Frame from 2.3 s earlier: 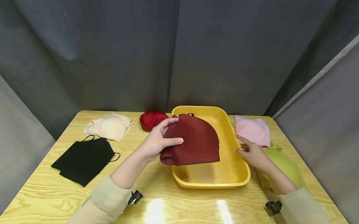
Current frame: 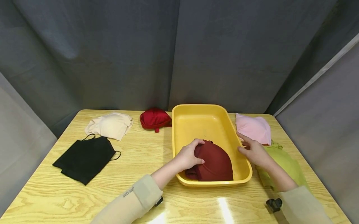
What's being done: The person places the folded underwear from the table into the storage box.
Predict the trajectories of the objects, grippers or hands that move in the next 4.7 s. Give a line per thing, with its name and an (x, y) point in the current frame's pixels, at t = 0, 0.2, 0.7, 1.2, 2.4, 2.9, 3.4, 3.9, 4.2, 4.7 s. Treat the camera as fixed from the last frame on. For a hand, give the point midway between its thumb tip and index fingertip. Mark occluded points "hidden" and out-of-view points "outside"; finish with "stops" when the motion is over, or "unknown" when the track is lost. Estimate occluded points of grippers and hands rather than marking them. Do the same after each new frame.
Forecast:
left hand: (209, 150) (209, 151) (208, 151) (210, 151) (201, 142) (188, 138) (167, 132) (143, 129) (128, 128) (113, 133)

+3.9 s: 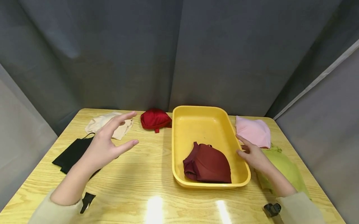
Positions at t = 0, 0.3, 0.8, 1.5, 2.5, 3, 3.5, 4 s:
left hand: (143, 128) (129, 128) (113, 132) (96, 134) (91, 141) (93, 141) (96, 142) (96, 144)

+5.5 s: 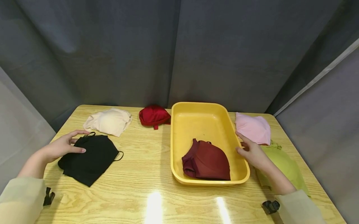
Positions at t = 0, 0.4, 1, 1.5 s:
folded black bra with thin straps: (90, 158) (95, 155) (100, 150) (109, 141)
left hand: (96, 141) (98, 140) (102, 134) (110, 126)

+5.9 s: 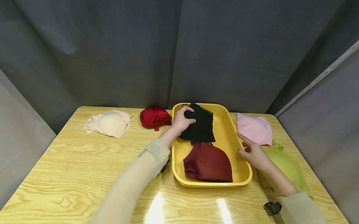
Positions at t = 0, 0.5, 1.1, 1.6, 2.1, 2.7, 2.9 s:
left hand: (199, 116) (200, 120) (201, 122) (200, 119) (200, 115) (196, 110) (195, 109)

